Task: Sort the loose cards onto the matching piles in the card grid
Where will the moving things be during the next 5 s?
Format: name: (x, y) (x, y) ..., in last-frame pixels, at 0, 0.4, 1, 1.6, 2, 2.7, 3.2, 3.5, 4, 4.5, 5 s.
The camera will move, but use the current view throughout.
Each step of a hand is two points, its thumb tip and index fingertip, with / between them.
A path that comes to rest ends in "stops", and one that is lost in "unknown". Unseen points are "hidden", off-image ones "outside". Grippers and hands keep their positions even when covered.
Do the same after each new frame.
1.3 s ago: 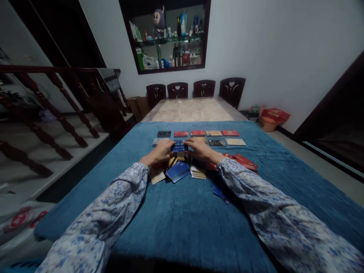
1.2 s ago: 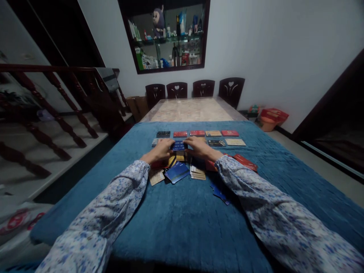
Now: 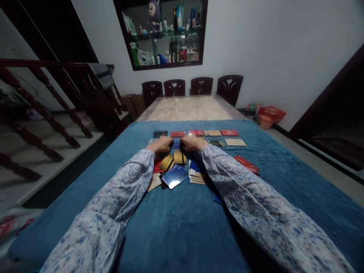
small stack of blue cards: (175, 176) (175, 176) (175, 176) (175, 176) (175, 176) (173, 176) (174, 176) (174, 175) (173, 171) (171, 169) (172, 167)
left hand: (167, 148)/(171, 148) (168, 148)/(172, 147) (167, 149)/(172, 148) (168, 160)/(174, 158) (162, 172)/(171, 168) (173, 186)/(172, 179) (171, 187)/(172, 183) (170, 186)/(171, 184) (166, 176)/(171, 175) (162, 171)/(169, 163) (162, 170)/(171, 161)

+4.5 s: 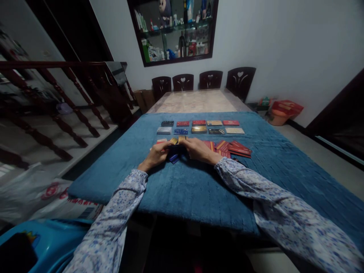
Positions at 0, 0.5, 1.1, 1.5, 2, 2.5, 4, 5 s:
small stack of blue cards: (175, 149) (175, 148) (176, 147) (177, 145) (178, 140) (180, 133) (180, 131) hidden
left hand: (167, 151)/(174, 145) (168, 151)/(175, 143) (171, 153)/(175, 141) (172, 151)/(176, 140) (172, 146)/(176, 139) (173, 138)/(177, 135) (173, 136)/(178, 136) (174, 145)/(179, 145)
right hand: (187, 147)/(178, 144) (185, 149)/(175, 143) (185, 151)/(176, 141) (186, 150)/(179, 142) (186, 146)/(182, 141) (187, 138)/(184, 134) (187, 135)/(183, 133) (187, 139)/(181, 139)

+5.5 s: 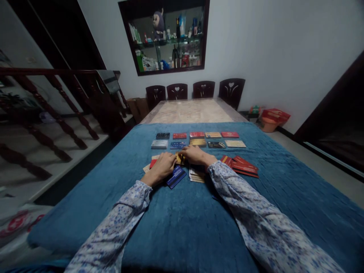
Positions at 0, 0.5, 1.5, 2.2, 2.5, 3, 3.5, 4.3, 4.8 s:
small stack of gold cards: (180, 159) (180, 158) (176, 159) (174, 157) stops
left hand: (175, 161)/(176, 164) (179, 164)/(176, 164) (171, 166)/(174, 167) (166, 160)/(173, 159) (166, 160)/(174, 151) (165, 160)/(173, 153) (166, 160)/(173, 153) (168, 161)/(174, 151) (169, 161)/(173, 155)
right hand: (186, 157)/(178, 157) (183, 161)/(179, 159) (183, 159)/(179, 162) (183, 155)/(177, 157) (182, 154)/(175, 149) (181, 156)/(176, 151) (182, 159)/(174, 152) (181, 157)/(178, 153) (182, 155)/(180, 154)

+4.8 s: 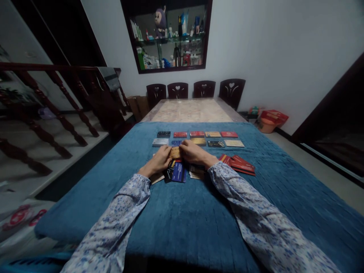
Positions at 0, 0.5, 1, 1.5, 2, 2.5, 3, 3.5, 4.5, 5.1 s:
small stack of gold cards: (176, 152) (182, 149) (191, 142) (195, 139) (196, 139) (196, 140) (197, 140) (196, 140) hidden (198, 141)
left hand: (170, 158)/(174, 153) (176, 155)/(179, 151) (184, 148)/(188, 144) (188, 144)/(191, 142) (188, 144)/(192, 143) (188, 144)/(191, 144) (187, 146)/(193, 143) (186, 144)/(193, 141) (173, 155)/(174, 157) (175, 162)/(169, 163)
right hand: (183, 153)/(180, 152) (190, 151)/(187, 151) (199, 143)/(196, 144) (202, 141)/(200, 141) (204, 143)/(199, 142) (205, 144)/(199, 144) (206, 145)/(199, 143) (204, 145)/(199, 142) (188, 148)/(183, 148) (180, 159)/(175, 159)

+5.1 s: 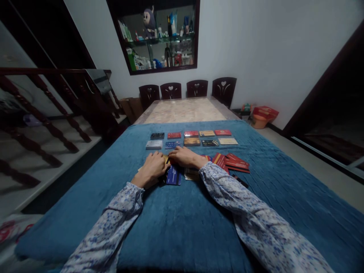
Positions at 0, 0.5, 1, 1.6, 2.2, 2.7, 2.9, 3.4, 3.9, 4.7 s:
small stack of gold cards with black stripes: (167, 160) (168, 161) (168, 161) (169, 159) (168, 155) (169, 156) (169, 155) (169, 154) (169, 153) (179, 147)
left hand: (170, 164)/(164, 166) (168, 165)/(171, 163) (163, 165)/(166, 165) (164, 163)/(167, 166) (160, 160)/(168, 152) (161, 161)/(168, 151) (161, 161)/(169, 149) (162, 160)/(168, 149) (164, 159)/(168, 146) (173, 152)/(177, 146)
right hand: (174, 161)/(169, 161) (178, 161)/(170, 159) (179, 164)/(174, 163) (178, 160)/(173, 161) (177, 156)/(170, 152) (178, 156)/(171, 151) (178, 156)/(171, 150) (176, 158)/(171, 151) (178, 156)/(171, 149) (187, 150)/(183, 145)

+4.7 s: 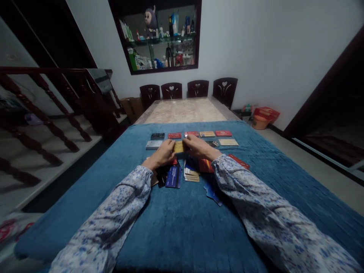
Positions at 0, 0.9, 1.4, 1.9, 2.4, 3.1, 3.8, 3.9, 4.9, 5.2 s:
small stack of gold cards with black stripes: (179, 147) (191, 139) (191, 139) (191, 140) (191, 140) (191, 140) (189, 142) stops
small bunch of red cards: (175, 162) (175, 162) (175, 162) (175, 162) (175, 162) (175, 162) (175, 162) (175, 162) (161, 161) (162, 161)
left hand: (174, 153)/(177, 147) (185, 146)/(187, 142) (185, 147)/(187, 144) (183, 147)/(187, 144) (182, 147)/(186, 146) (183, 146)/(189, 139) (169, 149)/(175, 147) (165, 152)/(171, 149) (155, 165)/(162, 163) (155, 164)/(163, 159)
right hand: (187, 150)/(184, 145) (198, 144)/(195, 143) (198, 145)/(195, 144) (198, 146)/(192, 143) (199, 145)/(193, 143) (197, 145)/(193, 143) (191, 145)/(187, 141) (187, 147)/(184, 144) (163, 167)/(165, 162) (164, 166)/(166, 163)

